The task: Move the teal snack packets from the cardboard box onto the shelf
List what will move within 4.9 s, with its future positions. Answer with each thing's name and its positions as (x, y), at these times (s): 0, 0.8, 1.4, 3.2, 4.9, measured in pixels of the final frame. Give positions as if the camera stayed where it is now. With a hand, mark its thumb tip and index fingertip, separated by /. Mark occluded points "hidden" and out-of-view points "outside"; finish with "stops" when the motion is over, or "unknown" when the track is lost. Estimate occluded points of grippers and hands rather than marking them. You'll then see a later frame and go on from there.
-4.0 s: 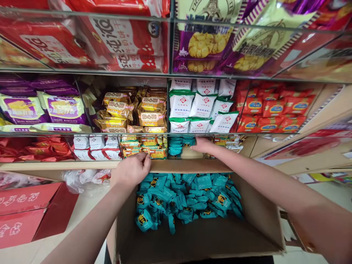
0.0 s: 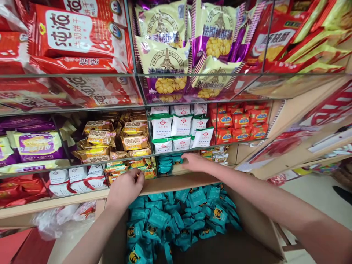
teal snack packet: hidden (188, 214) (200, 240) (210, 238) hidden
left hand: (143, 172)/(140, 178) (164, 212)/(161, 198) (198, 235)/(194, 224) (194, 219)/(193, 228) (150, 179)/(148, 181)

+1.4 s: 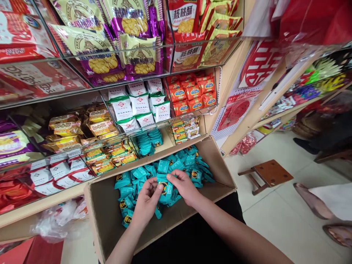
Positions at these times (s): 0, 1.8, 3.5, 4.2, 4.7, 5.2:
left hand: (161, 184)/(161, 181) (152, 172)/(156, 180) (123, 159)/(124, 163) (125, 157)/(124, 161) (124, 162)/(125, 157) (159, 169)/(158, 173)

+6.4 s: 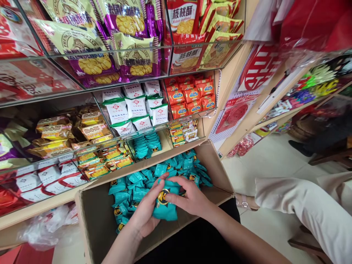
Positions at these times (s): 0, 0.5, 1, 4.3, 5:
teal snack packet: (166, 200) (161, 183) (154, 148) stops
left hand: (165, 184)/(166, 174) (158, 182)/(153, 168) (121, 166)/(120, 167) stops
right hand: (168, 195)/(168, 183) (165, 196)/(162, 185) (156, 149)/(154, 143) (173, 189)/(165, 215) (168, 191)/(162, 186)

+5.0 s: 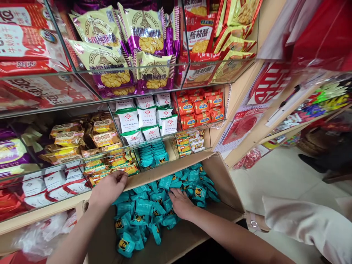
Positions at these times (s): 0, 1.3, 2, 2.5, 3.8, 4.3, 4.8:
teal snack packet: hidden (170, 210) (169, 208) (168, 213) (158, 156) hidden hidden
left hand: (127, 175)/(126, 176) (159, 197)/(160, 201) (157, 192)/(155, 208) (151, 196)/(152, 210) (138, 174)/(133, 184) (138, 172)/(133, 182) (137, 178)/(136, 180)
right hand: (174, 204)/(168, 198) (176, 197)/(180, 205) (178, 186)/(181, 198) (176, 193)/(177, 200) (161, 163)/(161, 159) (158, 163)/(160, 163) (173, 201)/(171, 191)

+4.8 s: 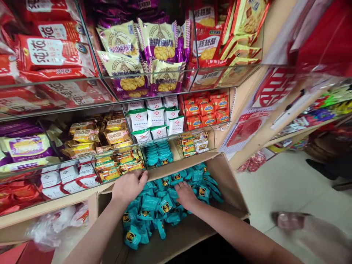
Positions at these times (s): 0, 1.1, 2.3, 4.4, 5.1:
teal snack packet: hidden (179, 194) (161, 165) hidden hidden
right hand: (178, 199)/(175, 189) (194, 181)/(189, 193) (205, 192)/(201, 188) (228, 200)/(225, 197) (201, 191)/(202, 189)

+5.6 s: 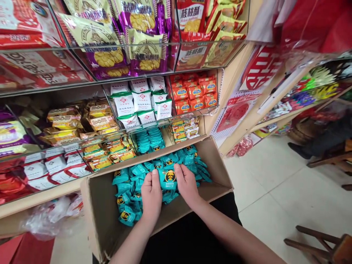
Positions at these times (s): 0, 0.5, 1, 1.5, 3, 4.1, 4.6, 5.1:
teal snack packet: (168, 179) (170, 181) (171, 179) (175, 198) hidden hidden hidden hidden
left hand: (157, 173)/(158, 183) (158, 176)/(160, 184) (156, 171)/(159, 174) (176, 192)/(171, 168) unknown
right hand: (176, 167)/(178, 177) (180, 169)/(181, 180) (183, 166)/(183, 177) (170, 182)/(176, 186) (208, 176)/(207, 181) (206, 180)/(206, 183) (206, 179)/(206, 182) (205, 160)/(202, 156)

